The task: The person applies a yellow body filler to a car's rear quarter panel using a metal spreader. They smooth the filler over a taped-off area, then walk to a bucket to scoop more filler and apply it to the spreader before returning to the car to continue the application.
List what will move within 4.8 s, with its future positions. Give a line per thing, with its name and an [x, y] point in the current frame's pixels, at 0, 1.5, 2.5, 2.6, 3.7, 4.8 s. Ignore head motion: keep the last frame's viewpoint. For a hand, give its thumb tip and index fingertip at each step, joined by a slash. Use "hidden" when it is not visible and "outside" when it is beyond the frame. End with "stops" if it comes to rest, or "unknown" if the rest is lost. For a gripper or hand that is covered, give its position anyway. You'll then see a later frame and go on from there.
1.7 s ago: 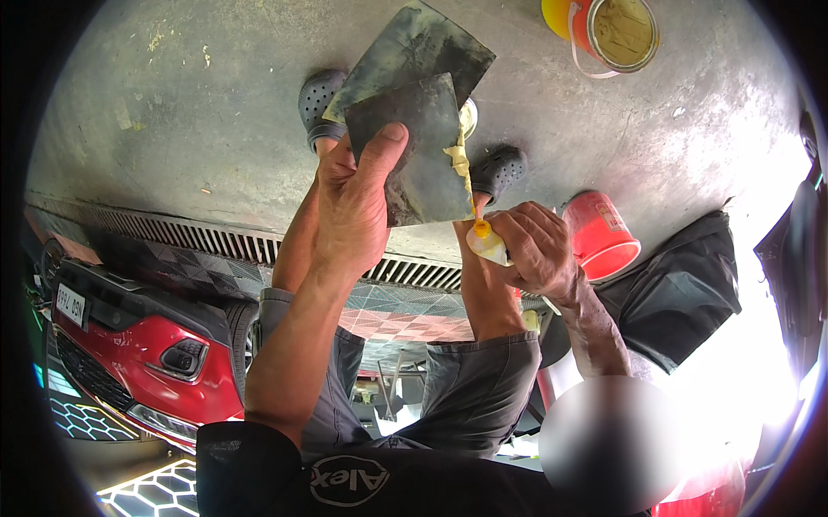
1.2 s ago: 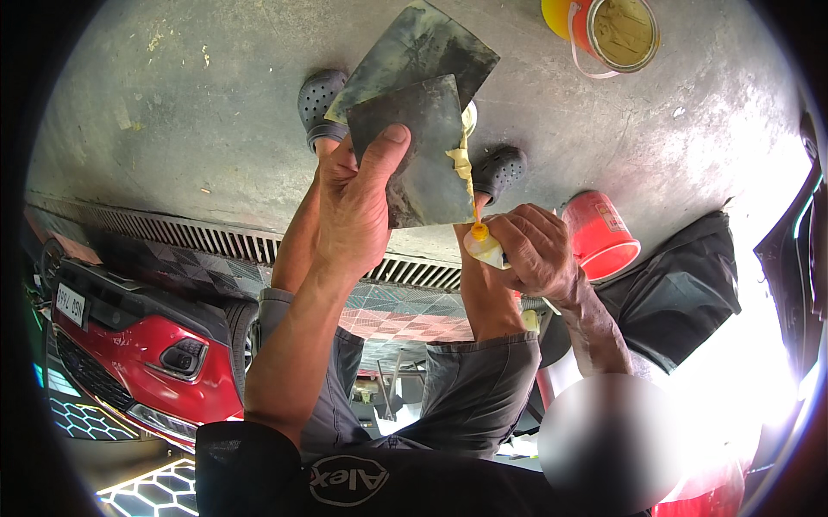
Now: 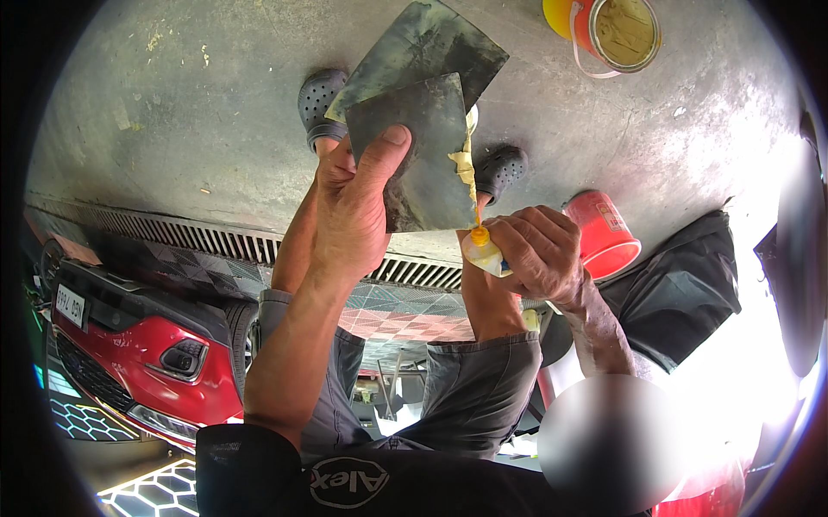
metal filler spreader: [417, 155] [354, 139] hidden hidden hidden hidden
metal filler spreader: [420, 61] [356, 53] hidden hidden hidden hidden
small hardener tube with orange nozzle: [488, 253] [451, 118] hidden hidden hidden hidden
left hand: [397, 136]/[413, 117] [322, 118]/[337, 102] unknown
right hand: [485, 246]/[493, 225] [431, 139]/[457, 111] unknown

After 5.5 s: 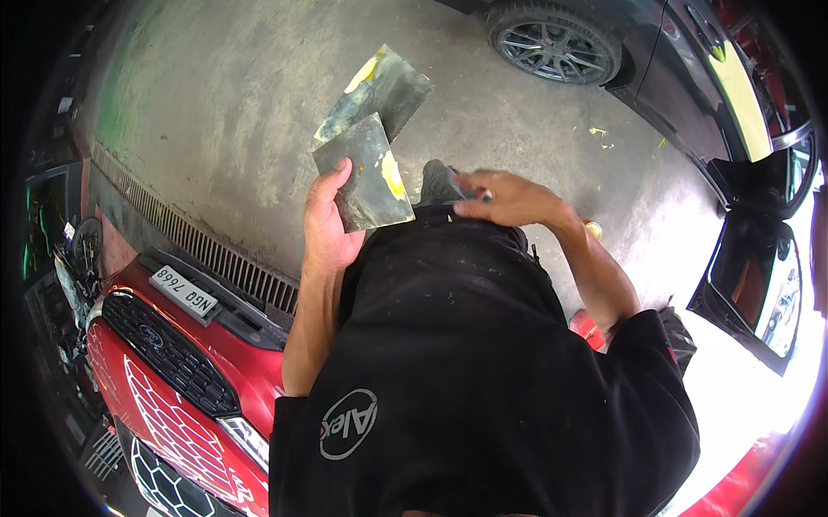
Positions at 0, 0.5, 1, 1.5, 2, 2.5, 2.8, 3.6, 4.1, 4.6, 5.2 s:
metal filler spreader: [364, 174] [400, 188] [414, 191] [427, 200] [427, 198] [427, 195] [427, 192] [397, 172] [236, 144] [187, 147] [206, 29]
metal filler spreader: [379, 96] [407, 123] [417, 126] [425, 135] [421, 138] [421, 136] [422, 135] [421, 63] [282, 138] [208, 123] [235, 2]
left hand: [342, 165]/[361, 150] [379, 176]/[392, 167] [398, 180]/[407, 171] [415, 187]/[422, 180] [416, 187]/[422, 179] [414, 185]/[421, 176] [412, 179]/[421, 169] [374, 161]/[386, 144] [225, 139]/[231, 118] [175, 143]/[182, 126] [200, 31]/[204, 22]
right hand: [456, 201]/[454, 180] [466, 209]/[458, 214] [477, 203]/[468, 212] [489, 201]/[475, 203] [496, 201]/[479, 207] [494, 204]/[479, 210] [491, 209]/[476, 214] [458, 52]/[441, 46] [308, 174]/[251, 177] [249, 168]/[180, 181] [246, 22]/[205, 26]

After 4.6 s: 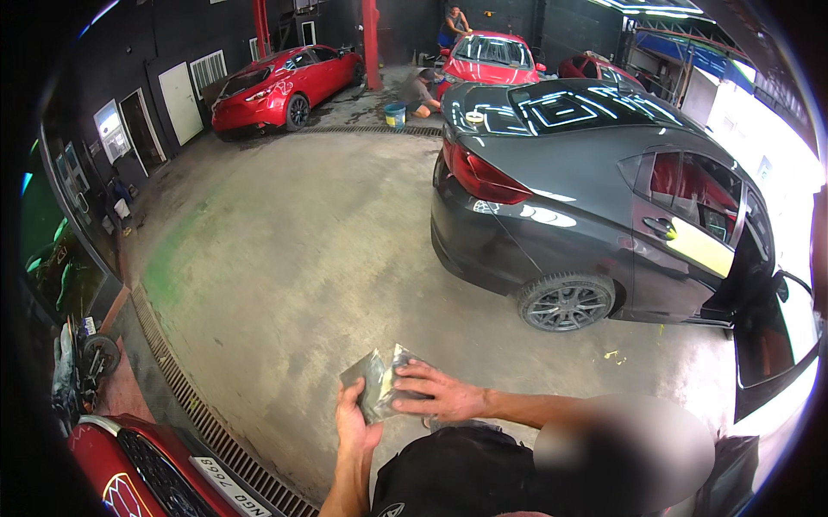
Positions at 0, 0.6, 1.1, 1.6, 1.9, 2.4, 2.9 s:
metal filler spreader: [367, 385] [358, 292] [367, 232] [349, 194] [321, 173] [297, 152] [319, 127]
metal filler spreader: [409, 375] [394, 284] [384, 221] [377, 158] [345, 172] [321, 153] [340, 122]
left hand: [358, 378]/[361, 367] [355, 291]/[353, 283] [360, 230]/[363, 226] [341, 188]/[353, 186] [317, 169]/[323, 167] [293, 149]/[291, 146] [317, 123]/[316, 124]
right hand: [427, 411]/[393, 408] [403, 304]/[373, 294] [398, 252]/[375, 227] [379, 157]/[382, 157] [346, 164]/[347, 165] [324, 162]/[311, 157] [346, 130]/[334, 126]

